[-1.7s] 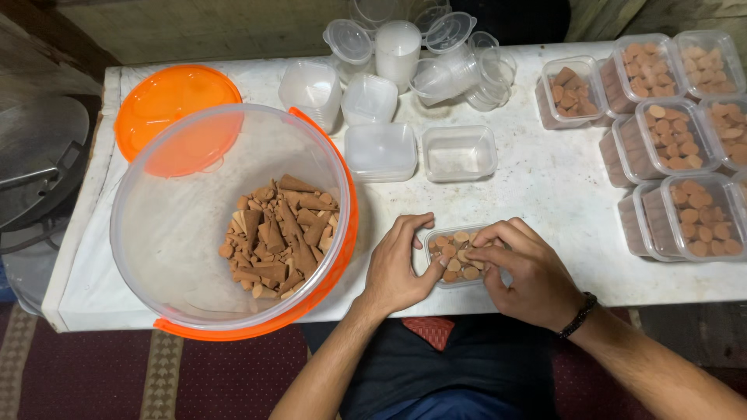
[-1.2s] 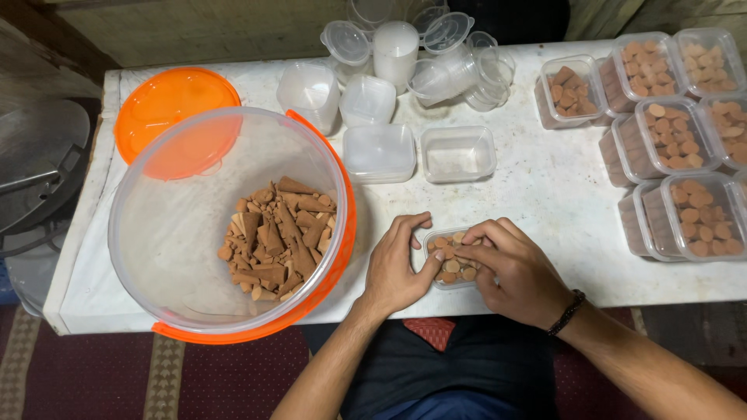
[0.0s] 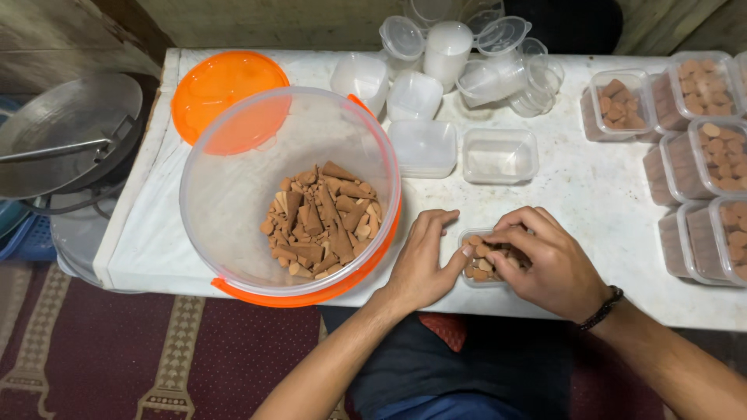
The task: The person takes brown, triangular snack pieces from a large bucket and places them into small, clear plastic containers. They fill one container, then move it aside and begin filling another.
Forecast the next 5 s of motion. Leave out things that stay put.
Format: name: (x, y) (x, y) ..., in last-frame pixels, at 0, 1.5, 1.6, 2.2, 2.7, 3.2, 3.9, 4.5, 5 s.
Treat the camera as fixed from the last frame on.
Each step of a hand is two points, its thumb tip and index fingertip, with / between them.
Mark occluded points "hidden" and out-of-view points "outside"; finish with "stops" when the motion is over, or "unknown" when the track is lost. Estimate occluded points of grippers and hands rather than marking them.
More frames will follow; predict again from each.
small clear container of snacks: (487, 258) (484, 274) stops
left hand: (465, 251)/(456, 215) (272, 226)/(282, 232) (279, 224)/(289, 227) (282, 233)/(289, 219) (282, 236)/(292, 213) (280, 229)/(289, 213) (283, 230)/(293, 223) (289, 231)/(301, 225) (271, 201)/(276, 188)
right hand: (492, 251)/(487, 243) (323, 159)/(299, 141) (322, 158)/(298, 142) (316, 159)/(297, 145) (315, 164)/(298, 147) (317, 165)/(299, 149) (320, 162)/(301, 148) (318, 164)/(301, 149) (327, 126)/(311, 117)

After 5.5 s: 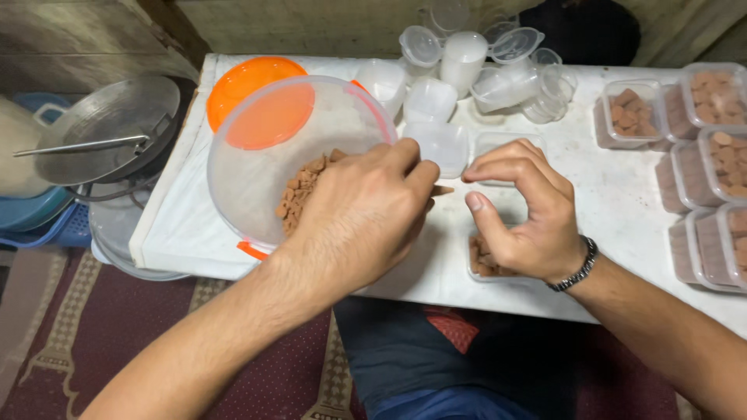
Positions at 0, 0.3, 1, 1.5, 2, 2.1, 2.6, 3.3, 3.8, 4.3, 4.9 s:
brown cone-shaped snack piece: (441, 190) (455, 208) (475, 235) (486, 251) (483, 243) hidden hidden hidden hidden hidden hidden
left hand: (430, 198)/(415, 190) (506, 244)/(520, 207) (510, 243)/(523, 191) (479, 257)/(478, 241) (478, 258)/(475, 248) (473, 251)/(472, 246) (476, 255)/(476, 238) (465, 246)/(474, 234) (469, 242)/(483, 234) (467, 244)/(479, 235) (445, 247)/(469, 229)
right hand: (472, 187)/(473, 177) (539, 243)/(523, 237) (513, 237)/(508, 234) (497, 252)/(489, 251) (492, 256)/(487, 260) (499, 253)/(494, 258) (508, 257)/(489, 263) (508, 245)/(490, 251) (515, 247)/(499, 253) (517, 246)/(499, 249) (511, 252)/(474, 247)

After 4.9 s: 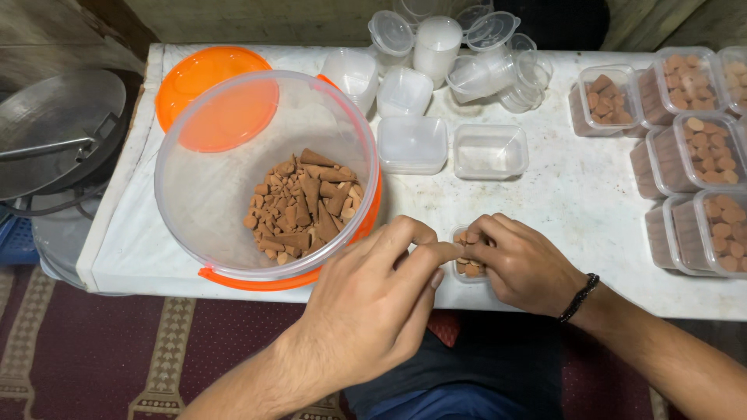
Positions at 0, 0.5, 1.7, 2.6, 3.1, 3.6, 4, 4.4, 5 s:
large clear bucket with orange handle: (268, 180) (268, 180) (268, 180) (329, 228) (327, 227) (334, 227) (337, 226) (341, 226) (298, 190)
left hand: (432, 270)/(458, 249) (349, 220)/(369, 195) (179, 151)/(145, 93) (216, 174)/(217, 134) (208, 178)/(210, 132) (219, 176)/(218, 131) (217, 174)/(216, 130) (220, 173)/(220, 131) (195, 131)/(206, 112)
right hand: (496, 254)/(458, 251) (479, 217)/(445, 224) (307, 163)/(281, 184) (373, 239)/(346, 255) (329, 252)/(330, 256) (302, 263)/(308, 271) (310, 266)/(318, 276) (312, 267)/(322, 273) (307, 234)/(295, 221)

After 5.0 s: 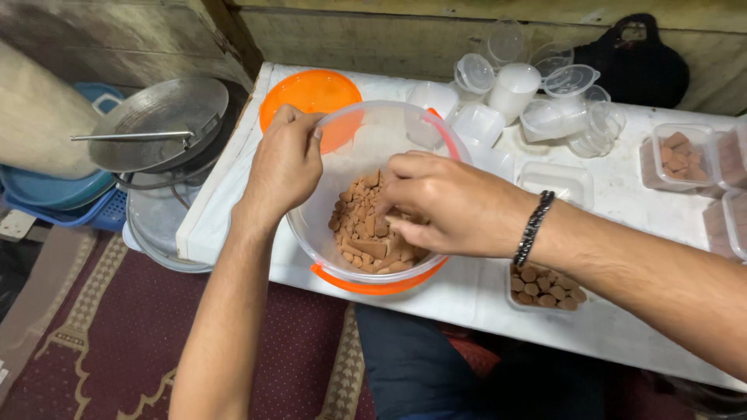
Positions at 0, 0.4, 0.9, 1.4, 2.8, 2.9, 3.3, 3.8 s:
large clear bucket with orange handle: (376, 196) (399, 197) (461, 186) stops
tan cone-shaped snack piece: hidden (519, 219) (559, 261) hidden hidden hidden hidden hidden
left hand: (316, 133)/(324, 119) (359, 134)/(353, 103) (517, 249)/(533, 239) (506, 255)/(519, 252) (510, 263)/(519, 255) (510, 263)/(518, 257) (513, 267)/(517, 258) (503, 244)/(503, 223)
right hand: (398, 227)/(390, 214) (533, 227)/(517, 212) (561, 266)/(553, 254) (529, 275)/(528, 273) (534, 271)/(530, 272) (538, 269)/(527, 272) (545, 273)/(530, 275) (530, 232)/(529, 233)

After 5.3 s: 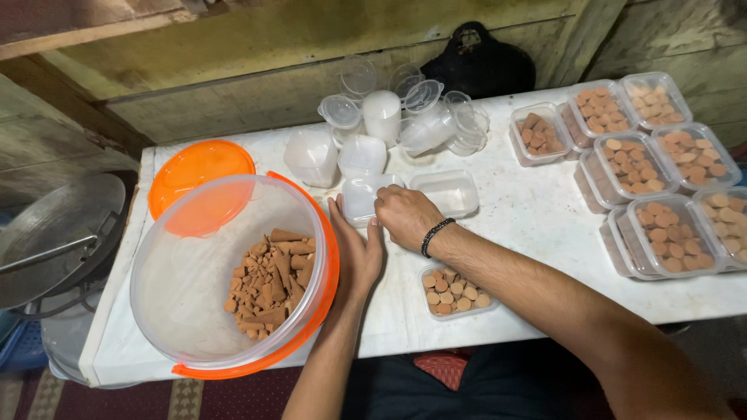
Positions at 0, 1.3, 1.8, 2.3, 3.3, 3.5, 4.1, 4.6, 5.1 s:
clear rectangular lid: (369, 197) (367, 197) (372, 197) (447, 267) (464, 287) stops
left hand: (374, 222)/(331, 200) (376, 217)/(332, 198) (375, 218)/(337, 196) (375, 224)/(343, 197) (442, 292)/(433, 259) (449, 293)/(438, 258) (449, 292)/(439, 256) (456, 296)/(435, 253) (454, 299)/(434, 259)
right hand: (389, 216)/(387, 216) (389, 209)/(392, 214) (394, 190)/(397, 188) (471, 297)/(476, 295) (486, 283)/(479, 259) (483, 289)/(480, 254) (474, 290)/(474, 252) (480, 278)/(478, 250) (490, 284)/(481, 260)

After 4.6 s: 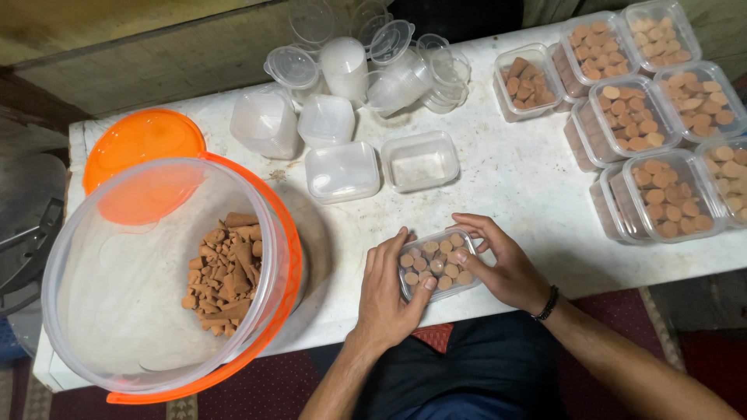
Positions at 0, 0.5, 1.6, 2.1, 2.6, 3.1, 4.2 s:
small clear container of snacks: (438, 264) (438, 265) (441, 263) (445, 256) stops
clear rectangular lid: (438, 261) (438, 262) (441, 262) (445, 253) stops
left hand: (430, 278)/(407, 230) (429, 279)/(407, 236) (441, 300)/(400, 229) (425, 268)/(398, 238) (450, 280)/(412, 243) (451, 292)/(409, 235) (445, 288)/(417, 238)
right hand: (458, 253)/(455, 220) (468, 257)/(460, 231) (473, 252)/(457, 229) (478, 266)/(479, 243) (469, 275)/(472, 243) (481, 252)/(471, 237) (478, 256)/(469, 230)

